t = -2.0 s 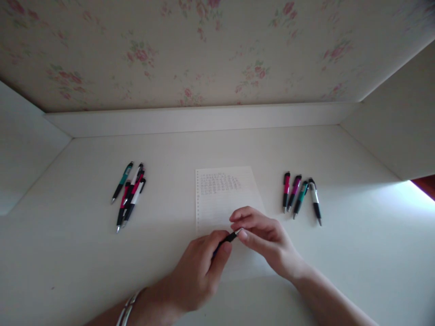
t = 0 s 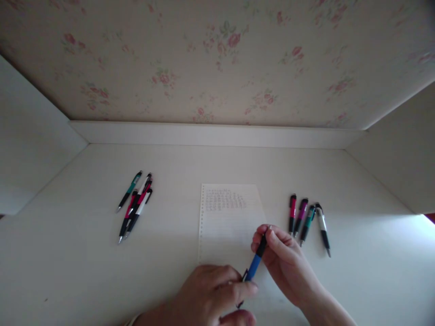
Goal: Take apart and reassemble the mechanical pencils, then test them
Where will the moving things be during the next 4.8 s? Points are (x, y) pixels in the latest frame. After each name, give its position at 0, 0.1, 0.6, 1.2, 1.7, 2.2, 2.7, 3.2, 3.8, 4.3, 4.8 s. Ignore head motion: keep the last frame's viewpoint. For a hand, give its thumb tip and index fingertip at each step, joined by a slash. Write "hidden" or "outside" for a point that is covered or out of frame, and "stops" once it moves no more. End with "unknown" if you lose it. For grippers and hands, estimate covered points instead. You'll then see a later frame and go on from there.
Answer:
blue mechanical pencil: (254, 267) (254, 270) (242, 266) (243, 262) (268, 223) (256, 214) (255, 213) (256, 214) (269, 221) (248, 264) (240, 256)
left hand: outside/(258, 289) outside/(259, 300) outside/(251, 300) (250, 324)/(257, 303) (251, 310)/(240, 310) unknown
right hand: (265, 230)/(259, 233) (264, 232)/(256, 234) (263, 236)/(254, 212) (231, 252)/(228, 248) (248, 206)/(236, 214) (235, 207)/(233, 213) (236, 206)/(234, 212) (237, 206)/(235, 214) (246, 199)/(242, 195) (238, 235)/(235, 237) (246, 240)/(238, 230)

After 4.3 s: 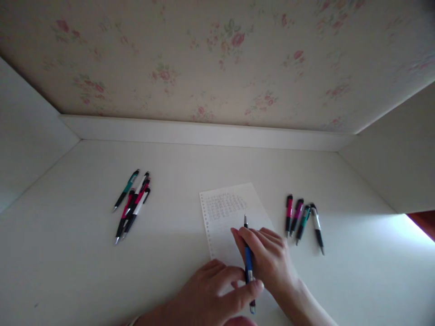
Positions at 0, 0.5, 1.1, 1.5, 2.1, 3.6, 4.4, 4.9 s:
blue mechanical pencil: (249, 264) (242, 256) (267, 205) (286, 204) (286, 210) stops
lined sheet of paper: (235, 234) (235, 234) (235, 234) (235, 234) (242, 237) (248, 259) stops
white mechanical pencil: (139, 207) (139, 207) (139, 207) (139, 207) (139, 207) (175, 202) (204, 228) (205, 231)
left hand: outside/(260, 288) (245, 319)/(251, 280) (240, 295)/(244, 260) (237, 283)/(246, 270) (235, 274)/(243, 277) (172, 221)/(169, 238) (232, 237)/(228, 226) (231, 240)/(229, 229)
right hand: (238, 235)/(235, 237) (246, 240)/(239, 231) (263, 219)/(266, 210) (282, 209)/(280, 200) (258, 217)/(255, 217) (252, 221)/(247, 222) (248, 223)/(242, 229) (250, 225)/(243, 224)

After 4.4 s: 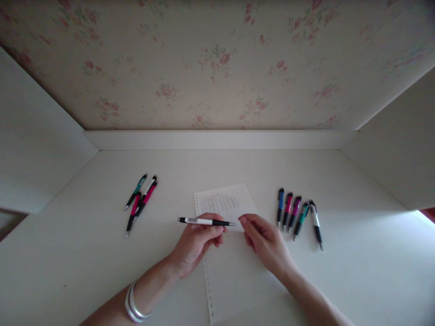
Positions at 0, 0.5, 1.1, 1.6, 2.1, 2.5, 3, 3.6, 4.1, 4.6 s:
lined sheet of paper: (235, 244) (235, 244) (227, 247) stops
white mechanical pencil: (201, 222) (201, 224) (201, 227) (201, 230) (200, 237) (202, 236) (204, 238) (203, 250) (199, 239) (196, 238)
small metal pencil tip: (232, 224) (235, 225) (234, 233) (236, 233) (238, 235) (239, 237) hidden hidden hidden hidden
black rubber pencil grip: (220, 223) (222, 224) (222, 230) (225, 232) (225, 237) (225, 236) (227, 238) (227, 243) (229, 245) (228, 237)
left hand: (224, 229)/(223, 220) (223, 230)/(223, 222) (224, 234)/(224, 228) (227, 239)/(227, 231) (232, 242)/(228, 235) (230, 243)/(228, 235) (233, 242)/(230, 241) (233, 242)/(235, 260) (226, 235)/(215, 260) (223, 228)/(213, 254)
right hand: (241, 217)/(237, 224) (244, 219)/(238, 220) (240, 222)/(235, 222) (240, 226)/(246, 250) (235, 234)/(241, 253) (232, 240)/(239, 251) (233, 231)/(245, 258) (234, 229)/(248, 258) (235, 244)/(235, 260) (235, 236)/(235, 249)

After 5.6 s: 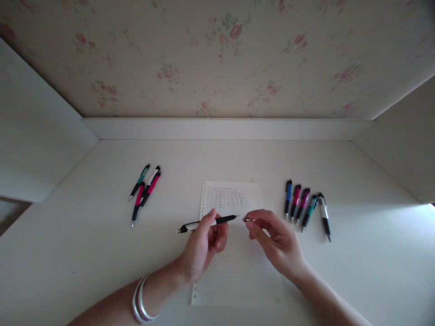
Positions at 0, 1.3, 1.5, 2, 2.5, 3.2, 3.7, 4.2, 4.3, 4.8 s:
white mechanical pencil: (203, 224) (243, 252) (240, 255) (240, 248) (240, 243) stops
small metal pencil tip: (247, 219) (235, 225) stops
black rubber pencil grip: (226, 219) (252, 225) (249, 228) (245, 225) (242, 223) stops
left hand: (216, 208)/(224, 232) (262, 291)/(249, 267) (247, 244)/(235, 269) (244, 241)/(233, 264) (248, 245)/(234, 259) (244, 240)/(239, 267) stops
right hand: (248, 223)/(245, 222) (250, 214)/(250, 231) (250, 211)/(246, 225) (240, 220)/(249, 233) (247, 218)/(256, 238) (251, 222)/(246, 220) (251, 223)/(245, 212) (250, 225)/(251, 205) (252, 222)/(249, 201) (252, 224)/(252, 199)

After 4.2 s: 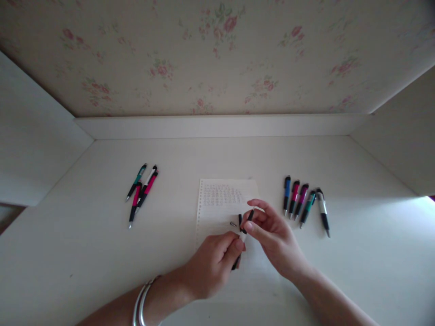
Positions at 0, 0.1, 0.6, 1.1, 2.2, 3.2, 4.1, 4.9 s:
white mechanical pencil: (241, 242) (241, 241) (241, 243) (241, 243) (241, 246) (240, 243) (234, 265) (234, 265)
black pencil front tube: (249, 220) (248, 220) (249, 221) (250, 222) (262, 212) (247, 215) (241, 217) (241, 217)
right hand: (249, 223)/(249, 202) (250, 220)/(247, 198) (250, 223)/(250, 197) (252, 223)/(249, 199) (263, 211)/(265, 193) (246, 217)/(245, 217) (242, 225)/(242, 234) (244, 216)/(250, 231)

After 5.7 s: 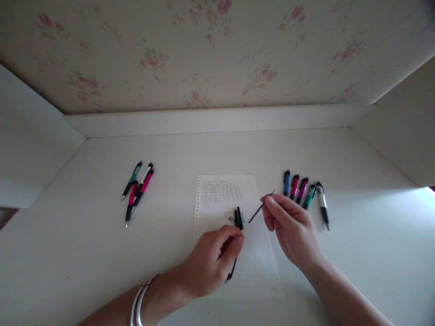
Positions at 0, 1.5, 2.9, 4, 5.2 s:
white mechanical pencil: (234, 261) (237, 216) (246, 213) stops
thin pencil lead tube: (261, 207) (242, 212) stops
left hand: (243, 238)/(244, 246) (229, 218)/(231, 214) (223, 218)/(229, 216) (256, 298)/(246, 305) (257, 297)/(246, 300)
right hand: (266, 198)/(262, 206) (252, 218)/(246, 219) (252, 211)/(247, 216) (257, 197)/(256, 208) (254, 199)/(252, 208)

